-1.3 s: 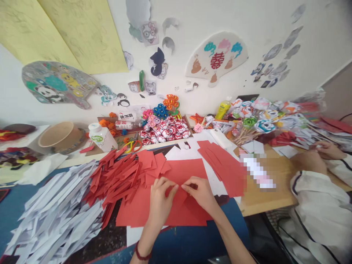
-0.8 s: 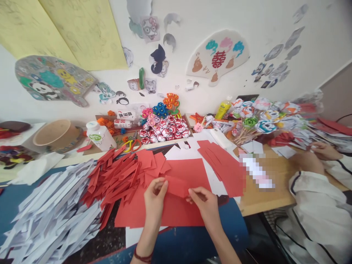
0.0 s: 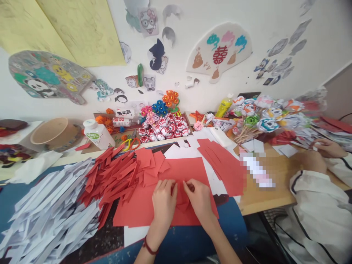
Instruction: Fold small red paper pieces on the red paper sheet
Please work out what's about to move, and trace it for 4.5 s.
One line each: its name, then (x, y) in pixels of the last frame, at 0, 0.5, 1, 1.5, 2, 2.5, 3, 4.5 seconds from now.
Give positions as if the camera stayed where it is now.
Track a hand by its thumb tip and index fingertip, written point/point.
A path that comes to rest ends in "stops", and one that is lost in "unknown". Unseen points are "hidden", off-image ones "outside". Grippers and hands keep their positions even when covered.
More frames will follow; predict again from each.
small red folded paper piece: (182, 195) (181, 195) (181, 195) (181, 195) (181, 195) (179, 196) (181, 193) (180, 186)
left hand: (174, 185)/(176, 184) (173, 190)/(178, 182) (171, 192)/(177, 181) (171, 192)/(178, 180) (169, 193)/(178, 181) (164, 198)/(172, 188) (179, 186)/(180, 189) (173, 182)/(175, 179)
right hand: (186, 182)/(186, 189) (188, 186)/(180, 180) (187, 186)/(178, 179) (186, 186)/(178, 181) (188, 188)/(180, 180) (190, 193)/(184, 184) (184, 185)/(183, 182) (187, 182)/(185, 180)

